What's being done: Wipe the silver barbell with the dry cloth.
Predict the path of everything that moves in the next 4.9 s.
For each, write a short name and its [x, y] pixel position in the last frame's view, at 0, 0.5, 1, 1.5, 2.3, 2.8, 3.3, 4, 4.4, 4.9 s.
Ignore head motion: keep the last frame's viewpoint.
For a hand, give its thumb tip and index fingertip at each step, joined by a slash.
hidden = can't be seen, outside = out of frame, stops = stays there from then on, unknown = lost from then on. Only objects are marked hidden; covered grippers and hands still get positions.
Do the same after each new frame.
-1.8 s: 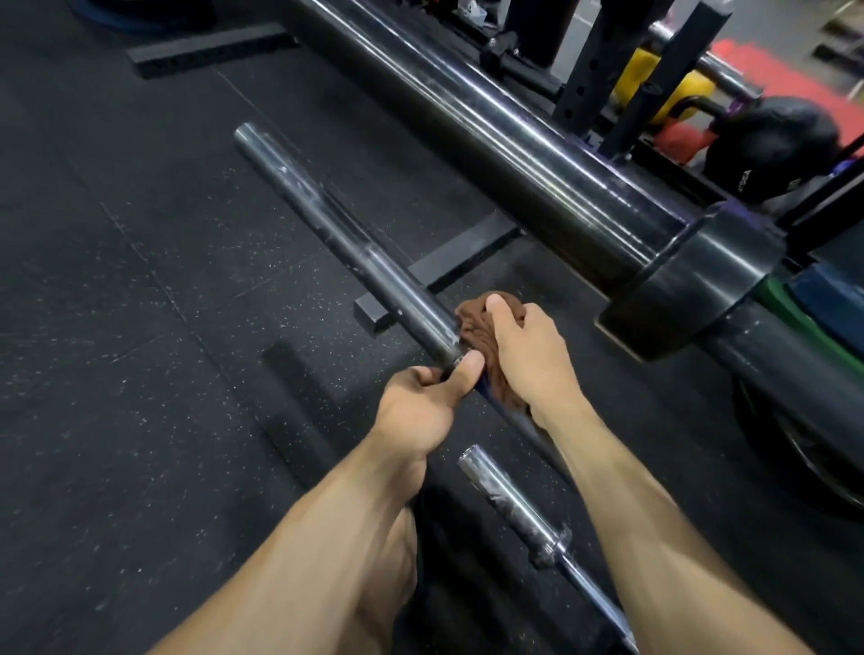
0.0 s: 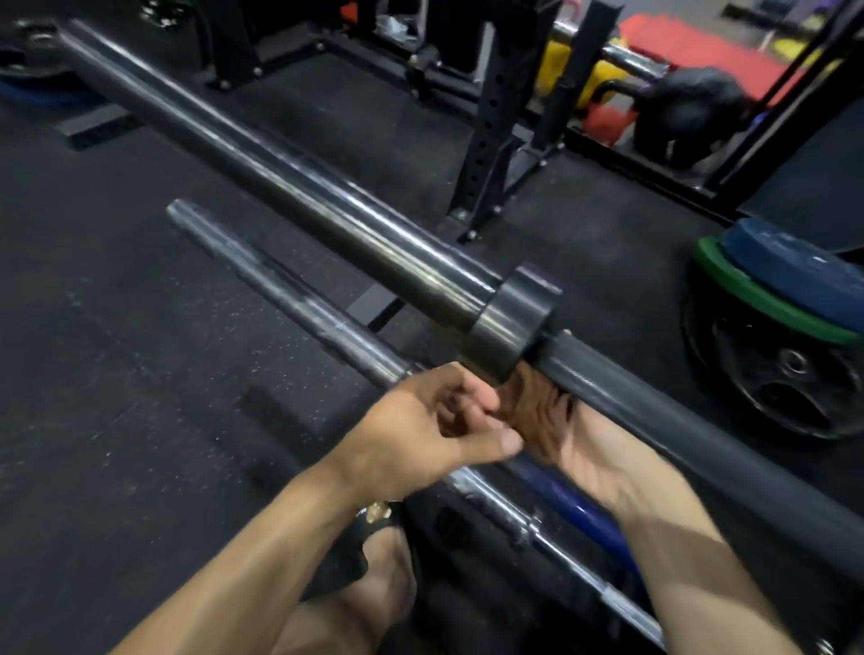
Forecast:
brown cloth: [533, 409] outside hidden hidden hidden hidden hidden hidden hidden hidden
left hand: [508, 441]/[486, 411] outside unknown
right hand: [543, 354]/[483, 357] outside/[483, 634] unknown

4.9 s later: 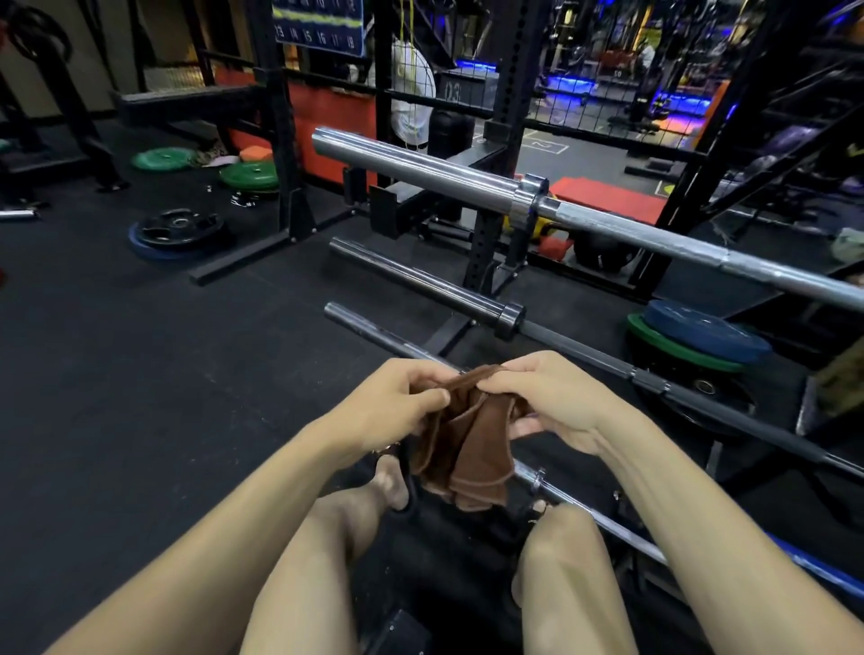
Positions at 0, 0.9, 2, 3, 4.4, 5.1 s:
brown cloth: [468, 436] [481, 426] [468, 384] [471, 426] [487, 380] [493, 416]
left hand: [444, 396]/[470, 392] [472, 417]/[483, 409] [457, 407]/[441, 346] [467, 374]/[471, 347] [378, 295]/[379, 301] [426, 315]/[424, 332]
right hand: [480, 389]/[464, 396] [489, 386]/[477, 391] [475, 344]/[459, 312] [471, 337]/[487, 319] [659, 347]/[648, 345] [625, 352]/[615, 344]

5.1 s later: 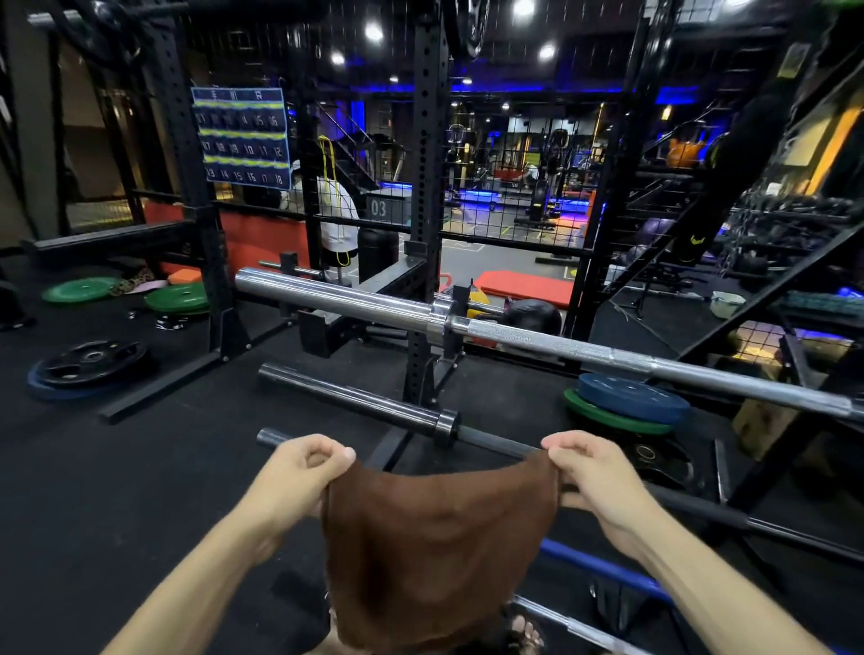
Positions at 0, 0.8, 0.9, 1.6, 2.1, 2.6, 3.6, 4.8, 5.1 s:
brown cloth: [435, 551] [438, 545] [430, 547] [359, 519] [375, 515] [359, 507] [363, 473] [370, 477] [374, 477]
left hand: [354, 451]/[354, 468] [412, 523]/[406, 477] [416, 530]/[408, 480] [356, 472]/[357, 484] [348, 520]/[344, 517] [350, 465]/[348, 461] [357, 449]/[352, 461] [357, 451]/[356, 459] [363, 458]/[360, 461]
right hand: [550, 456]/[539, 450] [461, 486]/[436, 455] [447, 489]/[425, 457] [367, 537]/[370, 541] [382, 500]/[382, 485] [366, 508]/[380, 506] [395, 508]/[414, 474] [402, 485]/[415, 476] [411, 470]/[414, 491]

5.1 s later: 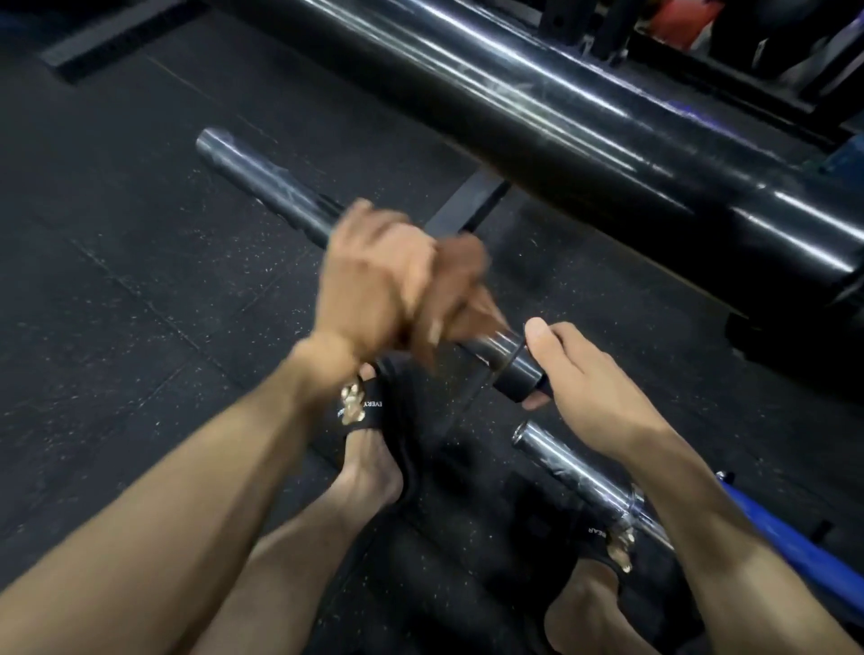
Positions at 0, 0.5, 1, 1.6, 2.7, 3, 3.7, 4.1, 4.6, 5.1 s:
brown cloth: [440, 294] [431, 292] [496, 323] [445, 294] [389, 246] [473, 314] [312, 192] [312, 204] [273, 174] [283, 180]
left hand: [421, 250]/[413, 252] [405, 238]/[407, 244] [498, 305]/[492, 288] [446, 254]/[442, 247] [383, 223]/[394, 226] [464, 292]/[467, 280] [306, 163]/[308, 180] [344, 185]/[321, 200] [266, 130]/[257, 161] [266, 127]/[266, 153]
right hand: [537, 320]/[524, 353] [558, 301]/[535, 358] [552, 346]/[540, 362] [555, 312]/[539, 358] [549, 306]/[533, 357] [528, 312]/[524, 357] [445, 320]/[469, 285] [424, 337]/[457, 295] [452, 361]/[483, 306] [423, 341]/[460, 306]

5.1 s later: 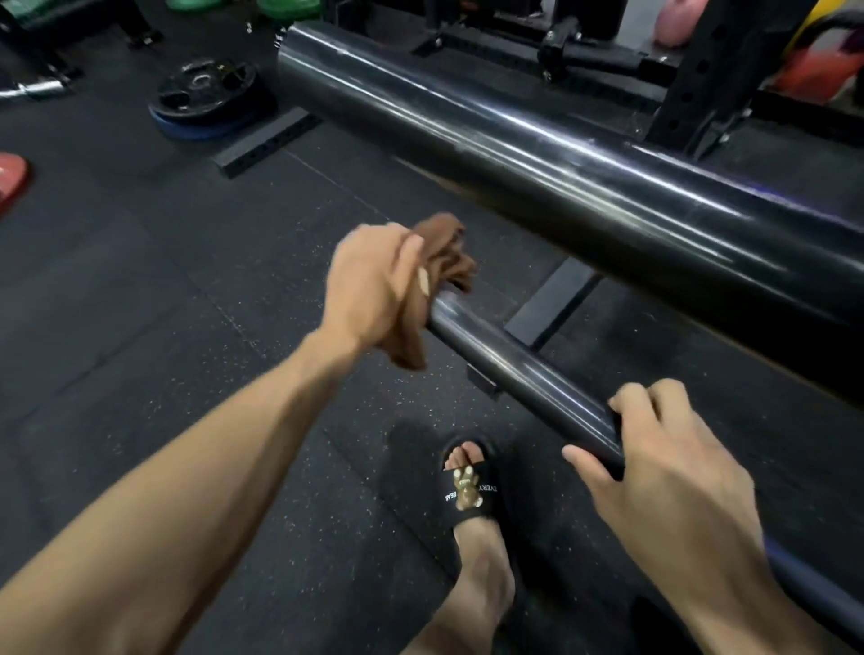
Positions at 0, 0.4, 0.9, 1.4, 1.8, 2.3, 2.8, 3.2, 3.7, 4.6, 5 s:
brown cloth: [423, 281] [362, 237] [463, 326] [468, 331] [494, 363] [462, 327] [441, 309] [511, 369] [523, 380] [396, 265] [410, 282]
left hand: [415, 236]/[408, 255] [312, 146]/[357, 207] [522, 265]/[504, 263] [476, 294]/[475, 291] [507, 327]/[514, 325] [464, 269]/[466, 283] [442, 261]/[447, 272] [515, 325]/[518, 323] [542, 333]/[534, 339] [406, 203]/[402, 238] [424, 224]/[427, 248]
right hand: [572, 464]/[619, 430] [563, 457]/[619, 434] [567, 461]/[612, 416] [575, 428]/[616, 389] [572, 434]/[610, 393] [569, 450]/[606, 397] [571, 446]/[618, 387] [562, 442]/[604, 395] [567, 443]/[600, 398] [578, 456]/[597, 419] [549, 445]/[577, 399]

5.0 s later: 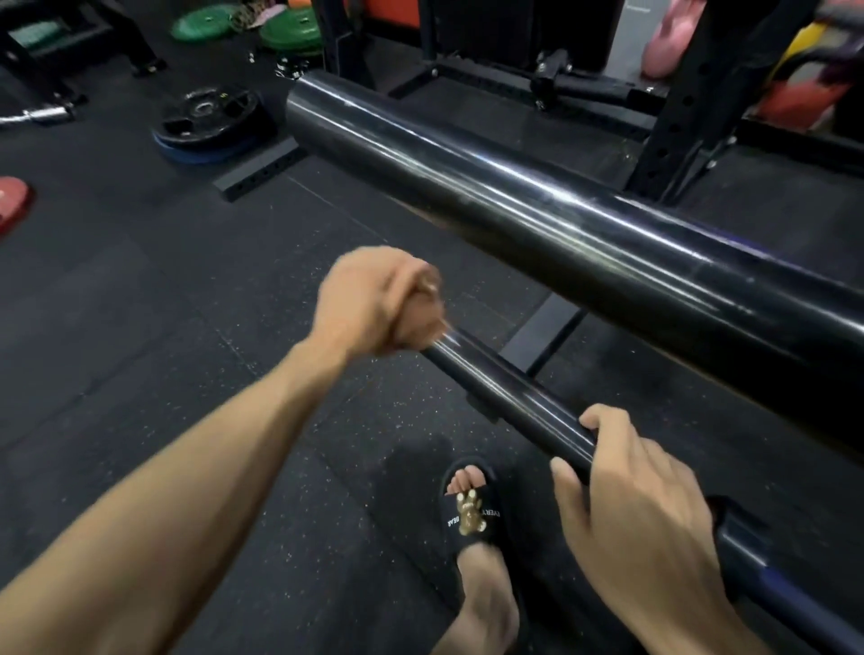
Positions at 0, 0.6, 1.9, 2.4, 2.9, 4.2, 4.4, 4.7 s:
brown cloth: [412, 311] [382, 292] [488, 341] [606, 457] [426, 336] [410, 334] [418, 342] [618, 471]
left hand: [426, 256]/[428, 277] [390, 233]/[388, 260] [475, 339]/[456, 336] [646, 440]/[619, 448] [461, 330]/[433, 326] [416, 323]/[394, 309] [458, 294]/[425, 308] [733, 505]/[704, 495]
right hand: [553, 477]/[580, 429] [560, 472]/[592, 411] [557, 480]/[580, 439] [603, 535]/[699, 519] [670, 517]/[707, 455] [664, 610]/[716, 529] [670, 575]/[724, 489] [681, 621]/[733, 505]

